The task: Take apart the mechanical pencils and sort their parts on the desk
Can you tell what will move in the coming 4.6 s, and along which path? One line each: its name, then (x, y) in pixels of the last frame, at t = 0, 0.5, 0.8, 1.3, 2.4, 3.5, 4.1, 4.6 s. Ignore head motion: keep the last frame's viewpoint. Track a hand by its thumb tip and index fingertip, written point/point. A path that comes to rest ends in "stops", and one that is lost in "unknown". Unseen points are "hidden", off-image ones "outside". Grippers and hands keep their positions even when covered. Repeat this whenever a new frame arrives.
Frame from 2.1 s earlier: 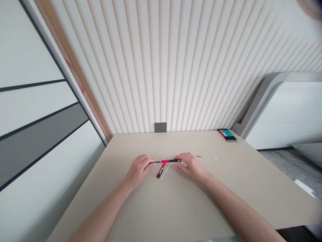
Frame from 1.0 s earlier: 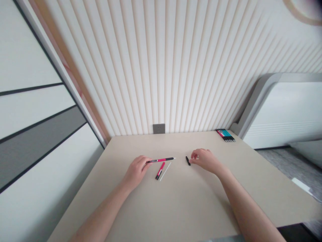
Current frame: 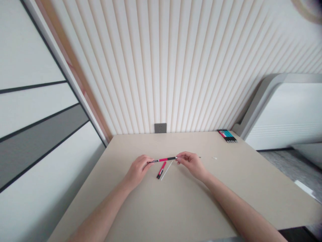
pink and black mechanical pencil: (163, 160) (163, 160) (163, 161) (164, 163) (166, 160) (165, 167) (163, 161) (167, 158)
left hand: (152, 163)/(154, 163) (153, 163)/(155, 163) (153, 164)/(155, 163) (153, 164)/(156, 163) (153, 164)/(158, 161) (152, 171)/(154, 171) (149, 161)/(152, 160) (154, 162)/(156, 161)
right hand: (178, 159)/(177, 159) (179, 160)/(177, 161) (178, 159)/(178, 164) (178, 162)/(183, 175) (179, 160)/(177, 160) (179, 166)/(175, 165) (177, 166)/(174, 165) (180, 160)/(177, 158)

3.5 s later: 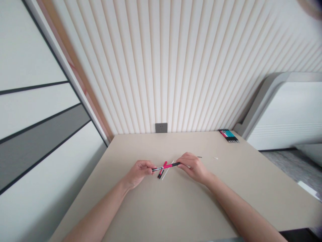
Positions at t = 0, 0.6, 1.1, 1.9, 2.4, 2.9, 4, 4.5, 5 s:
pink and black mechanical pencil: (166, 167) (164, 161) (168, 158) (166, 162) (218, 135) (225, 136) (222, 135) stops
left hand: (154, 171)/(156, 171) (150, 161)/(154, 160) (155, 162)/(158, 161) (154, 164)/(157, 162) (156, 167)/(159, 168) (156, 167)/(158, 168) (160, 172)/(165, 166) (157, 172)/(163, 169) (157, 166)/(159, 167)
right hand: (180, 166)/(176, 165) (178, 166)/(175, 165) (181, 160)/(178, 158) (180, 163)/(177, 164) (224, 140)/(222, 143) (231, 143)/(232, 145) (230, 141)/(229, 143) (173, 161)/(172, 163) (169, 170)/(167, 168)

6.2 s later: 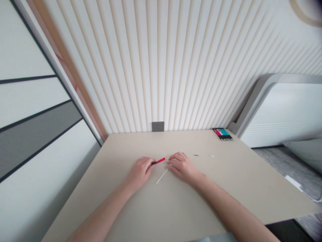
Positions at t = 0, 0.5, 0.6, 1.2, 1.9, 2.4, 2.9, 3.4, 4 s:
thin white lead tube: (163, 175) (163, 167) (164, 164) (166, 165) (166, 165) (166, 165) (166, 165) (166, 165) hidden
tiny white plastic piece: (212, 156) (212, 156) (212, 156) (211, 155) (210, 155) (204, 148) (170, 161) (170, 162) hidden
right hand: (169, 168)/(167, 165) (171, 165)/(172, 167) (172, 163)/(173, 165) (196, 151)/(198, 152) (210, 154)/(213, 154) (207, 148)/(206, 150) (171, 163)/(169, 163) (171, 162)/(169, 163) (170, 165)/(168, 165)

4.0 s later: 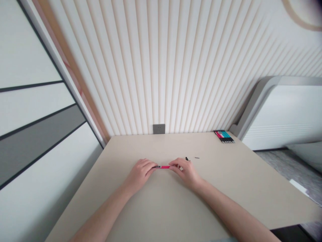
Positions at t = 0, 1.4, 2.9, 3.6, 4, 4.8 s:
pink mechanical pencil barrel with black clip: (161, 167) (156, 162) stops
small metal spring: (197, 158) (197, 158) (197, 158) (184, 154) (180, 158) (180, 157)
left hand: (156, 169)/(159, 167) (151, 164)/(154, 163) stops
right hand: (171, 167)/(169, 167) (180, 160)/(180, 162) (199, 152)/(196, 151) (186, 154)/(184, 155) (182, 158)/(180, 159) (182, 158)/(180, 159)

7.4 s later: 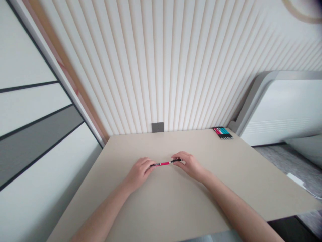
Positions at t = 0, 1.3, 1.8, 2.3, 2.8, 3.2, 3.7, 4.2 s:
black pencil grip section: (176, 160) (171, 159) (172, 161) (172, 161) (170, 158) (169, 157) (170, 158) (171, 160)
silver pencil tip cone: hidden hidden hidden hidden (189, 159) (188, 160) (176, 157) (176, 159)
right hand: (175, 163)/(171, 160) (174, 163)/(172, 156) (174, 164)/(172, 162) (175, 163)/(173, 163) (187, 150)/(191, 156) (189, 160)/(189, 160) (178, 156)/(177, 157) (175, 160)/(174, 158)

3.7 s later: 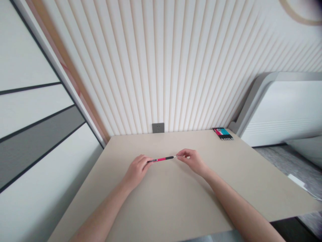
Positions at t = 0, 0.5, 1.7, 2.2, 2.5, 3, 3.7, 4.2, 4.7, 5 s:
pink mechanical pencil barrel with black clip: (159, 160) (160, 162) (160, 162) (161, 163) (161, 163) (163, 158) (163, 154) stops
left hand: (152, 163)/(154, 162) (152, 165)/(154, 164) (152, 164)/(154, 163) (153, 165)/(155, 164) (154, 165)/(155, 164) (150, 160)/(151, 162) (151, 162)/(154, 154) (152, 163)/(155, 157) stops
right hand: (178, 157)/(177, 157) (175, 160)/(174, 158) (176, 161)/(176, 166) (176, 163)/(174, 166) (176, 163)/(173, 165) (178, 158)/(175, 158) (178, 157)/(174, 157) stops

